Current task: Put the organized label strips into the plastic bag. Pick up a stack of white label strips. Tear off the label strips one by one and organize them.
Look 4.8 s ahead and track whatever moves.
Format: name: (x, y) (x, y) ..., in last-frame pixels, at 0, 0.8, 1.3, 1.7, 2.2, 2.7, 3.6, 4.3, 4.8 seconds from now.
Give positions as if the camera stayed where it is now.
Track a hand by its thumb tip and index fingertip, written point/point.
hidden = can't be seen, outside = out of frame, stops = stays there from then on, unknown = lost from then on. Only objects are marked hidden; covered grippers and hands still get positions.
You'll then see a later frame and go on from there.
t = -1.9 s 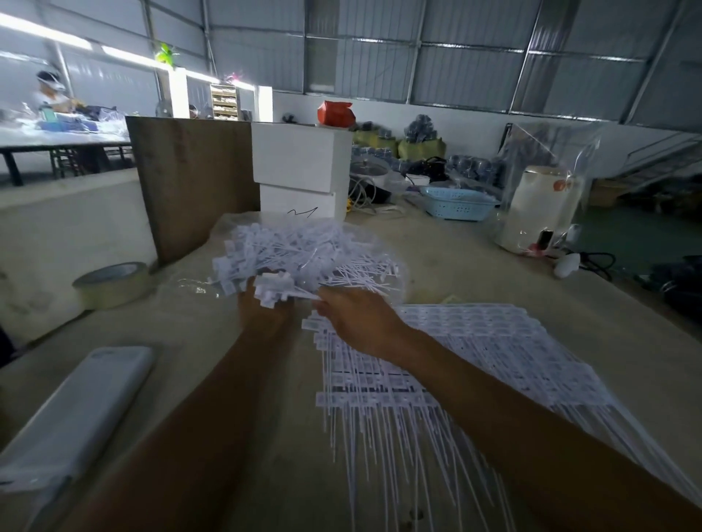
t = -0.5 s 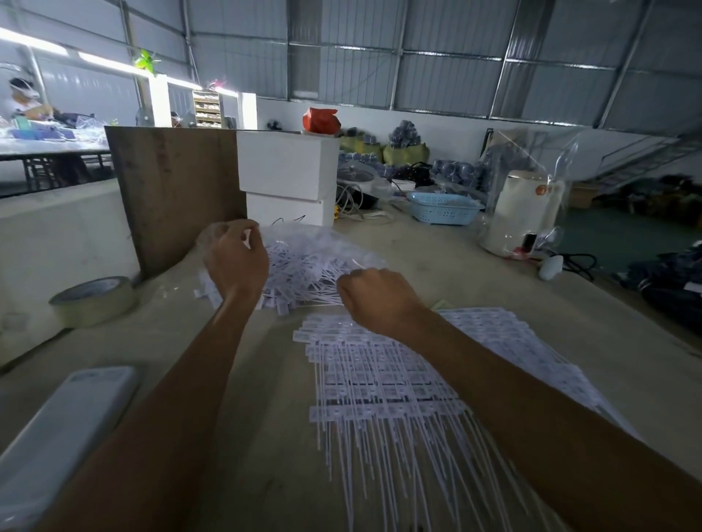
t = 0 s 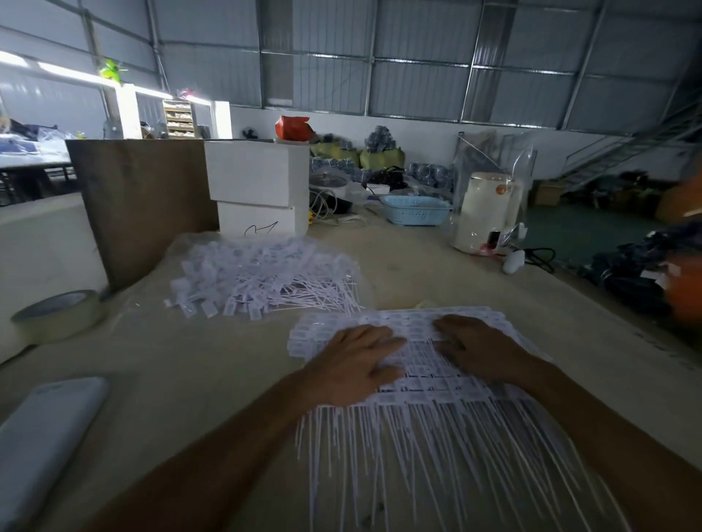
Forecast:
white label tie strips: (404, 332) (421, 325) (424, 263) (397, 298) (442, 300) (452, 294) (452, 291) stops
left hand: (399, 370)/(403, 334) (404, 327)/(401, 318) (413, 264)/(409, 258) (360, 296)/(361, 289) (456, 307)/(460, 279) (456, 295)/(457, 288) (479, 306)/(476, 283) (451, 300)/(450, 284) (457, 290)/(452, 282)
right hand: (435, 341)/(436, 317) (461, 328)/(455, 318) (508, 285)/(495, 290) (499, 334)/(482, 321) (486, 305)/(471, 297) (487, 295)/(478, 298) (505, 291)/(496, 280) (490, 289)/(471, 304) (487, 290)/(473, 302)

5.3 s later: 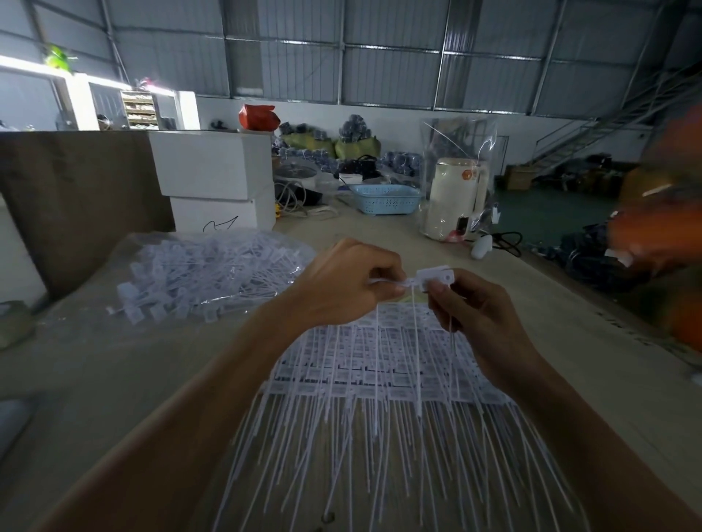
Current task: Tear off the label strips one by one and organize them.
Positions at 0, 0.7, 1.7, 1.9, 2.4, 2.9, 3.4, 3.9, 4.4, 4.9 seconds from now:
white label tie strips: (406, 283) (418, 291) (415, 285) (414, 281) (407, 280) (424, 279) (427, 284) (409, 289) (415, 283) (423, 284)
left hand: (404, 285)/(401, 283) (403, 300)/(399, 294) (412, 305)/(414, 273) (412, 286)/(410, 275) (407, 283)/(407, 271) (410, 281)/(409, 282) (409, 297)/(408, 298) (418, 308)/(416, 278) (400, 291)/(409, 272) (399, 283)/(407, 280)
right hand: (433, 281)/(422, 294) (433, 282)/(428, 303) (443, 278)/(435, 291) (442, 275)/(430, 286) (431, 286)/(419, 298) (434, 281)/(427, 290) (431, 284)/(430, 296) (429, 275)/(406, 313) (438, 273)/(416, 290) (426, 282)/(424, 303)

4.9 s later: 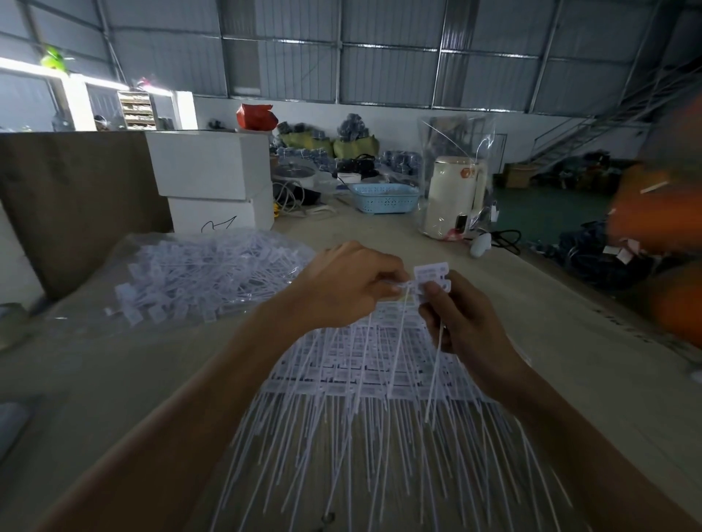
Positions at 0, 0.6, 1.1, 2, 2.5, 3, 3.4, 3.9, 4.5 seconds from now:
white label tie strips: (422, 282) (421, 285) (466, 272) (421, 278) (433, 279) (438, 277) (431, 283) (430, 284) (443, 269)
left hand: (399, 282)/(406, 278) (398, 296)/(402, 299) (412, 304)/(416, 291) (402, 288)/(408, 264) (396, 282)/(403, 280) (407, 288)/(395, 311) (423, 306)/(428, 282) (412, 294)/(424, 264) (397, 277)/(412, 252)
right hand: (426, 280)/(424, 302) (424, 289)/(419, 305) (472, 271)/(460, 283) (440, 277)/(435, 291) (432, 283)/(427, 295) (439, 279)/(436, 283) (445, 280)/(440, 299) (424, 279)/(414, 302) (453, 269)/(436, 277)

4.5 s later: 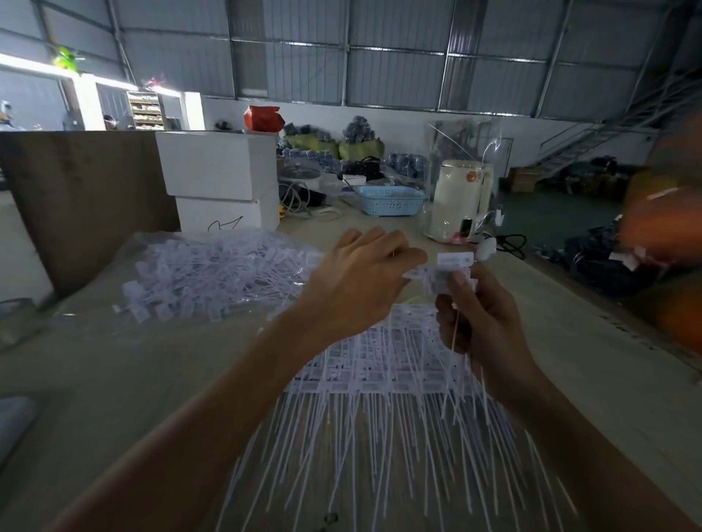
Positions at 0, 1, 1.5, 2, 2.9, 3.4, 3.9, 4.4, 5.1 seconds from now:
white label tie strips: (448, 272) (448, 270) (465, 260) (542, 257) (438, 273) (447, 271) (461, 266) (463, 265) (448, 274)
left hand: (401, 279)/(416, 255) (411, 255)/(418, 259) (429, 273)/(429, 277) (431, 288)/(435, 288) (427, 279)/(426, 261) (408, 275)/(414, 247) (418, 270)/(420, 264) (423, 284)/(425, 299) (431, 299)/(434, 273)
right hand: (457, 272)/(440, 279) (448, 274)/(438, 278) (469, 259)/(460, 270) (537, 250)/(527, 259) (453, 262)/(416, 275) (451, 271)/(455, 287) (453, 270)/(442, 273) (456, 272)/(452, 281) (440, 278)/(431, 285)

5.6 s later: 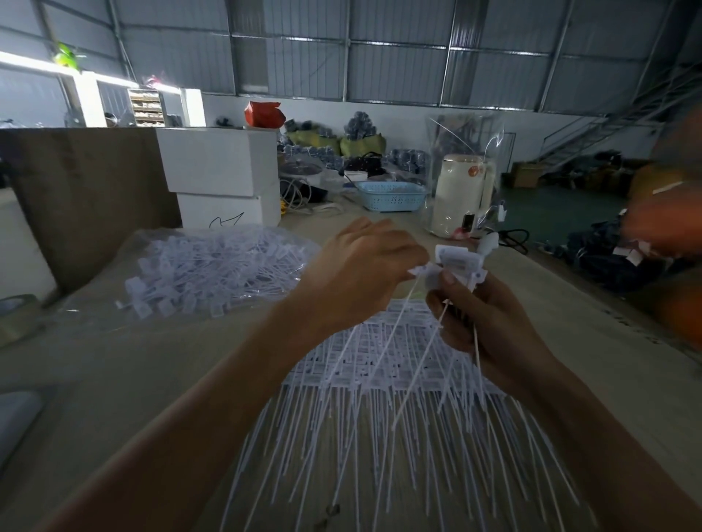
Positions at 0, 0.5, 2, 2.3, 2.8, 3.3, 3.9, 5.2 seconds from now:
white label tie strips: (454, 267) (454, 268) (471, 256) (477, 260) (483, 259) (491, 260) (478, 256) (309, 230)
left hand: (402, 273)/(413, 263) (417, 271)/(423, 257) (417, 258)/(441, 234) (414, 261)/(425, 248) (419, 270)/(426, 281) (393, 239)/(406, 252) (436, 271)/(452, 245) (190, 276)/(201, 277)
right hand: (442, 274)/(430, 279) (440, 279)/(438, 273) (464, 261)/(460, 277) (454, 268)/(449, 270) (455, 269)/(457, 290) (463, 271)/(475, 251) (464, 262)/(448, 262) (279, 236)/(275, 213)

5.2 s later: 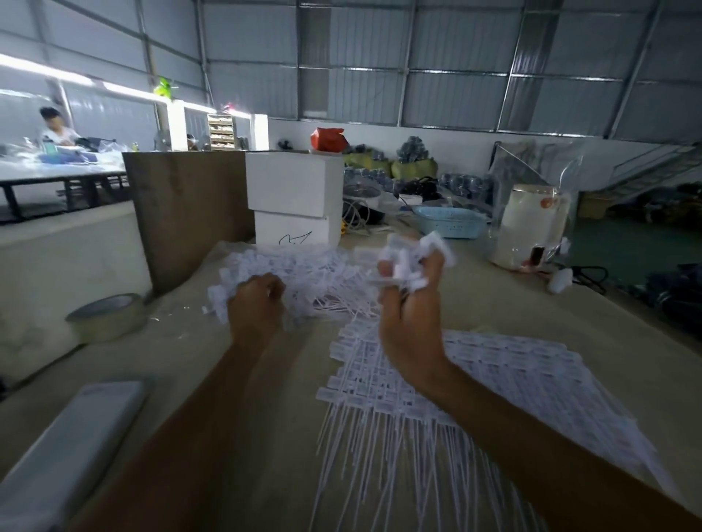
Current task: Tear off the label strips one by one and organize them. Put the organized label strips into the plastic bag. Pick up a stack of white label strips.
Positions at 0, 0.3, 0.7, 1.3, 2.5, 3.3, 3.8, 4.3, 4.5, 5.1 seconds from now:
clear plastic bag of labels: (298, 282) (299, 280) (292, 272) (283, 274) (299, 289) stops
white label tie strips: (412, 261) (287, 328) (295, 268) hidden hidden hidden hidden hidden hidden hidden
white label tie strips: hidden hidden hidden hidden (418, 339) (464, 338) (416, 266) (435, 299) (426, 307) (475, 326)
left hand: (272, 291)/(280, 292) (285, 245)/(286, 241) (279, 224)/(278, 207) (276, 217)/(277, 199) (346, 219)/(351, 216) (438, 326)/(443, 316) (386, 267)/(392, 253) (372, 300)/(381, 287) (363, 310)/(371, 295) (503, 351)/(499, 319)
right hand: (379, 264)/(384, 244) (295, 337)/(278, 307) (314, 294)/(287, 262) (280, 245)/(279, 239) (487, 348)/(481, 324) (505, 355)/(504, 348) (511, 341)/(497, 315) (526, 311)/(505, 319) (558, 306)/(528, 321) (530, 316)/(513, 319)

